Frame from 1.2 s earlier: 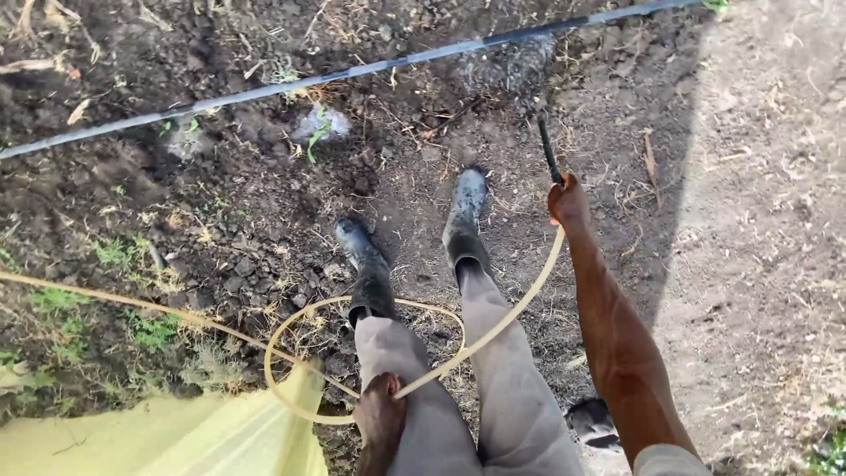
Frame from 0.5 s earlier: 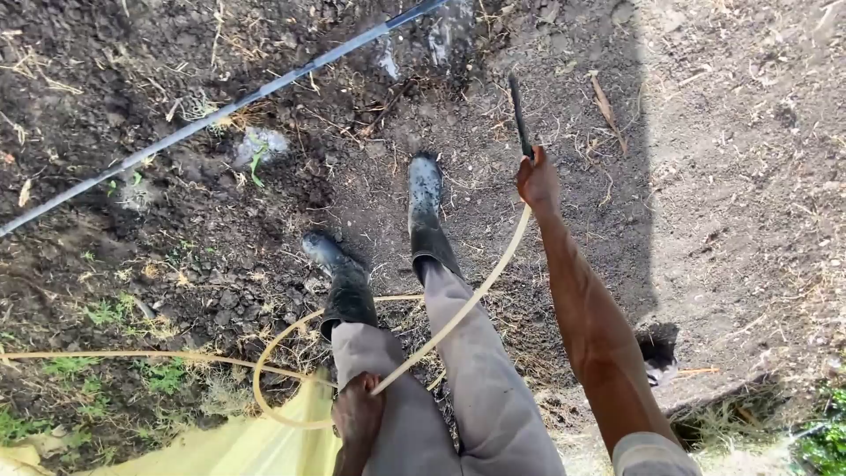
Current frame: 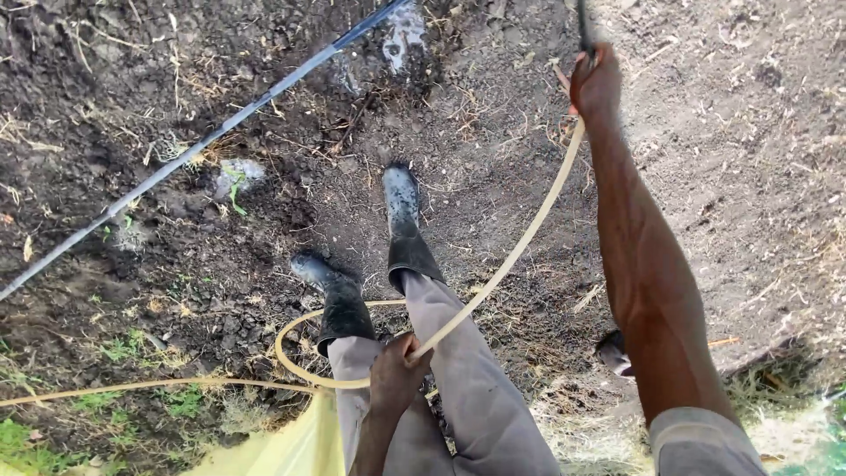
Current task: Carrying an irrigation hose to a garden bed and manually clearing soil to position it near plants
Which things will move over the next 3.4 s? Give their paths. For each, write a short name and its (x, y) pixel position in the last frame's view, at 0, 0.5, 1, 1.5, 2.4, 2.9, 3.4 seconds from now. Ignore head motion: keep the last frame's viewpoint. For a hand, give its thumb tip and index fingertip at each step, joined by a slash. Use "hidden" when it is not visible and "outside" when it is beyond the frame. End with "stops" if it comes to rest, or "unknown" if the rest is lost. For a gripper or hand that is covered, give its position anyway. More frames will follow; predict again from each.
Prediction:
yellowish hose with black spray wand: (516, 257) (558, 241) (559, 239) (498, 226) outside outside outside
left hand: (428, 355)/(413, 366) (480, 344)/(448, 358) (471, 340)/(440, 350) (470, 283)/(454, 288) outside/(668, 0) outside outside
right hand: (584, 56)/(580, 54) (634, 25)/(630, 23) (618, 54)/(615, 51) (552, 105)/(549, 107) outside outside outside

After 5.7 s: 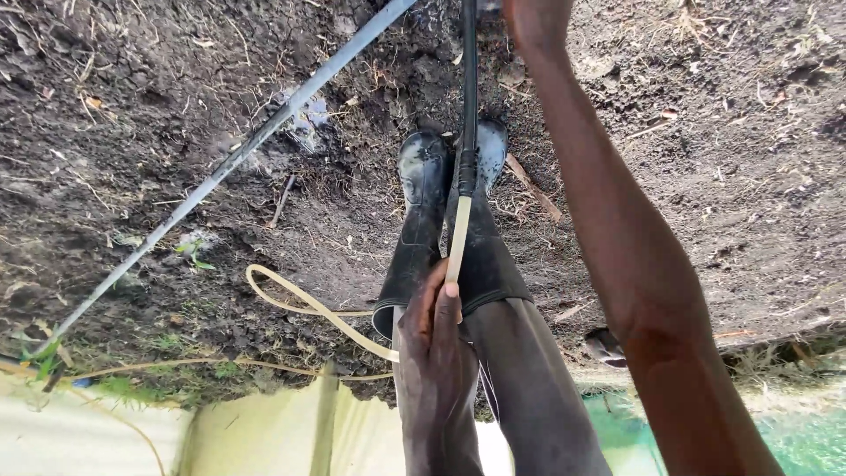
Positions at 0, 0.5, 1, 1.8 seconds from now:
yellowish hose with black spray wand: (459, 238) (443, 244) (452, 360) outside
left hand: (454, 297)/(453, 270) (430, 293)/(453, 265) (432, 430)/(457, 366) outside

